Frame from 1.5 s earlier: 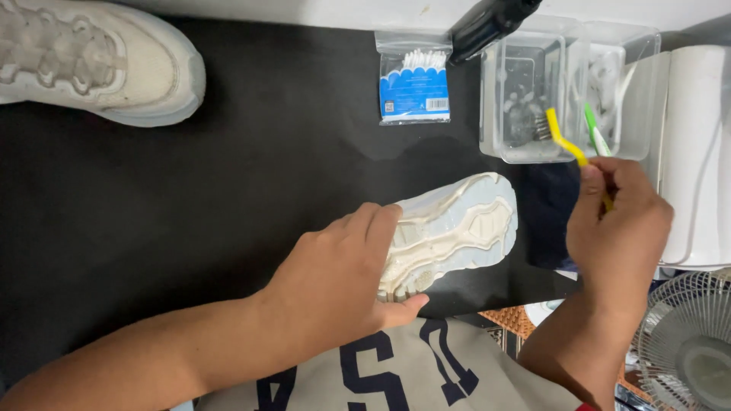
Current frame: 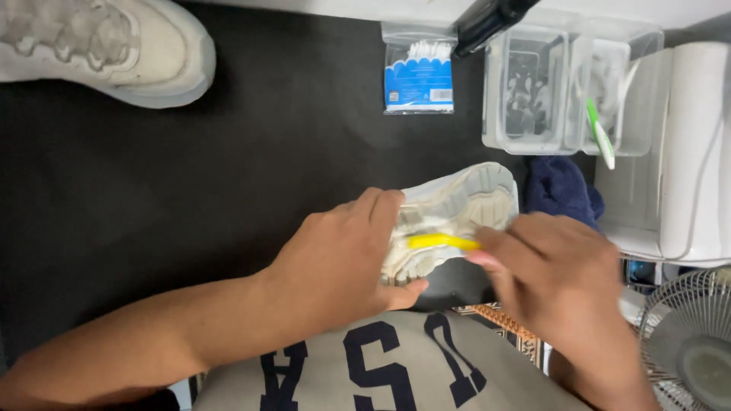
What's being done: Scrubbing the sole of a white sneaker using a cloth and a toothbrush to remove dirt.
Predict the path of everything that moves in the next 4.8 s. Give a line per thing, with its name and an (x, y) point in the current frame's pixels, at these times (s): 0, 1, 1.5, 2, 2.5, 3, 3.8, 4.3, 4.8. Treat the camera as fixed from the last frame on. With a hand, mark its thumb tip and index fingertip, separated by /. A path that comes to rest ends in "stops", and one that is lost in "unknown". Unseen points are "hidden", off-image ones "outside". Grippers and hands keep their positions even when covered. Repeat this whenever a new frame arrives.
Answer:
yellow scrub brush: (455, 242) (441, 250) (452, 249) (476, 223) (512, 228) (505, 223) (473, 238) (469, 239) (478, 236)
right hand: (474, 246)/(481, 241) (463, 260)/(450, 260) (469, 254)/(461, 265) (480, 233)/(494, 233) (525, 239)/(527, 240) (517, 234)/(521, 234) (483, 256)/(478, 253) (476, 252)/(500, 249) (490, 248)/(506, 249)

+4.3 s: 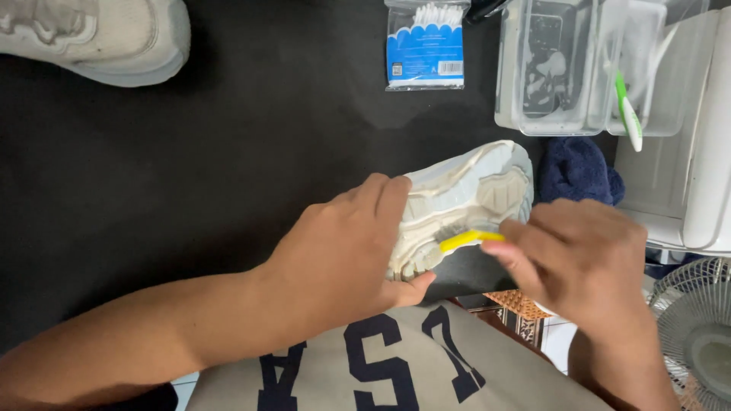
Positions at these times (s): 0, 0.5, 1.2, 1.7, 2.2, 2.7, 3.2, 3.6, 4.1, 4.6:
white sneaker with pale blue sole: (448, 211) (449, 210) (453, 211) (439, 211) (432, 214) (433, 213) (433, 215) (432, 222) (428, 221) (433, 224)
yellow scrub brush: (483, 236) (494, 232) (470, 228) (658, 167) (567, 173) (705, 118) (645, 97) stops
navy blue cloth: (580, 174) (580, 174) (580, 174) (580, 174) (580, 174) (580, 174) (580, 174) (627, 227) (491, 223) (556, 238)
left hand: (433, 286)/(399, 196) (433, 283)/(399, 197) (434, 288)/(402, 198) (414, 286)/(385, 195) (411, 290)/(389, 189) (413, 282)/(387, 187) (411, 285)/(381, 183) (408, 289)/(383, 186) (408, 285)/(381, 191) (408, 290)/(384, 195)
right hand: (487, 245)/(513, 240) (502, 239)/(518, 240) (478, 239)/(480, 220) (654, 184)/(657, 174) (576, 182)/(566, 172) (696, 158)/(710, 137) (687, 161)/(677, 197) (609, 212)/(636, 188) (464, 250)/(457, 226) (540, 236)/(527, 212)

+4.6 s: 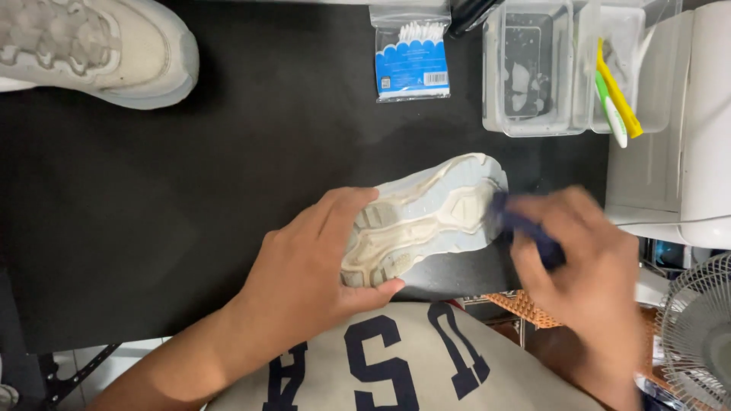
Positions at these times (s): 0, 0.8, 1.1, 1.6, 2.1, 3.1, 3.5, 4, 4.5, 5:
navy blue cloth: (525, 226) (523, 180) (490, 187) (453, 222) (443, 224) (444, 237) (417, 246) (518, 233) (541, 177) (541, 186)
left hand: (399, 286)/(373, 197) (400, 293)/(377, 203) (404, 285)/(378, 198) (403, 291)/(378, 201) (401, 294)/(378, 204) (405, 291)/(381, 202) (384, 283)/(385, 201) (402, 286)/(381, 199) (388, 278)/(368, 185) (407, 270)/(401, 195)
right hand: (524, 231)/(510, 209) (519, 173)/(520, 160) (482, 202)/(485, 184) (451, 241)/(455, 228) (442, 222)/(451, 217) (435, 245)/(445, 239) (387, 267)/(398, 270) (502, 223)/(505, 217) (524, 211)/(535, 184) (624, 107)/(629, 120)

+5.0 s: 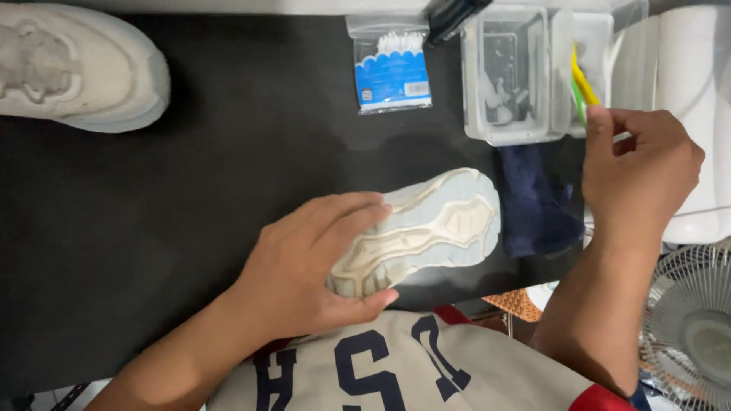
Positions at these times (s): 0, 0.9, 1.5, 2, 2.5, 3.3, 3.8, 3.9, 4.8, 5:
green and white toothbrush: (578, 100) (605, 146) (558, 65) (545, 145) (468, 221) (471, 245) (435, 228) (445, 230) (437, 228) (433, 230)
left hand: (395, 286)/(385, 212) (385, 269)/(377, 210) (396, 301)/(380, 206) (385, 304)/(371, 195) (389, 303)/(365, 204) (391, 298)/(366, 205) (394, 300)/(373, 205) stops
right hand: (596, 110)/(602, 122) (625, 187)/(625, 165) (568, 77)/(575, 61) (580, 169)/(565, 157) (487, 225)/(481, 215) (484, 257)/(482, 247) (453, 237)/(463, 242) (472, 239)/(474, 241) (455, 236)/(462, 239) (470, 230)/(455, 241)

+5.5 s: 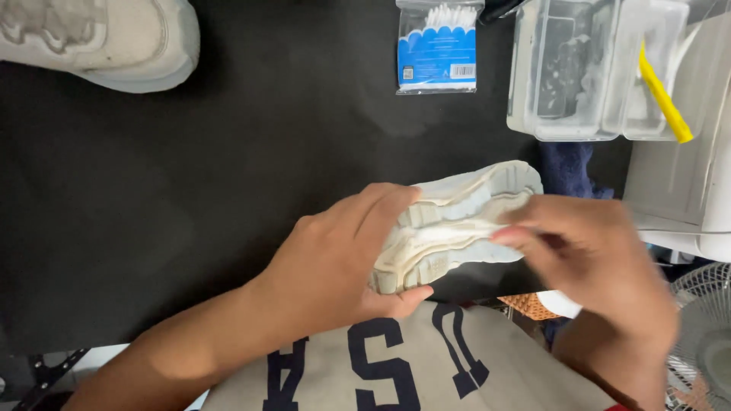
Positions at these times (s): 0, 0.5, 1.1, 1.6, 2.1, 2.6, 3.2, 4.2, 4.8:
white sneaker with pale blue sole: (453, 226) (451, 209) (451, 209) (455, 214) (453, 210) (456, 219) (459, 220) stops
green and white toothbrush: (485, 231) (462, 263) (485, 249) (505, 242) (505, 217) (486, 248) (502, 246) (491, 247) (465, 259)
left hand: (425, 296)/(413, 196) (436, 272)/(392, 188) (431, 274)/(392, 187) (431, 278)/(399, 195) (430, 279)/(398, 190) (434, 287)/(406, 199) (435, 287)/(409, 201) (435, 288)/(409, 198) (434, 281)/(408, 194)
right hand: (496, 244)/(502, 245) (469, 273)/(463, 272) (506, 245)/(508, 248) (516, 235)/(506, 235) (514, 211)/(530, 207) (488, 271)/(493, 271) (520, 244)/(511, 240) (513, 248)/(501, 239) (460, 257)/(486, 262)

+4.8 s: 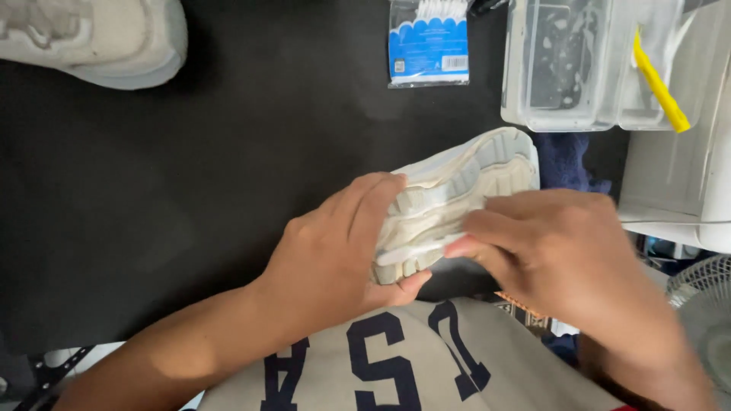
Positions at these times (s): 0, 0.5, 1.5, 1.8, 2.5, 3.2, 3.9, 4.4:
yellow scrub brush: (660, 86) (660, 86) (660, 86) (660, 86) (688, 60) (684, 82) (574, 114) (595, 139)
green and white toothbrush: (448, 241) (451, 236) (604, 207) (684, 114) (642, 95) stops
right hand: (451, 244)/(479, 249) (454, 240)/(507, 257) (592, 224)/(580, 241) (669, 132)/(682, 123) (677, 75)/(690, 80) (669, 104)/(679, 83) (583, 126)/(580, 121) (587, 162)/(601, 151)

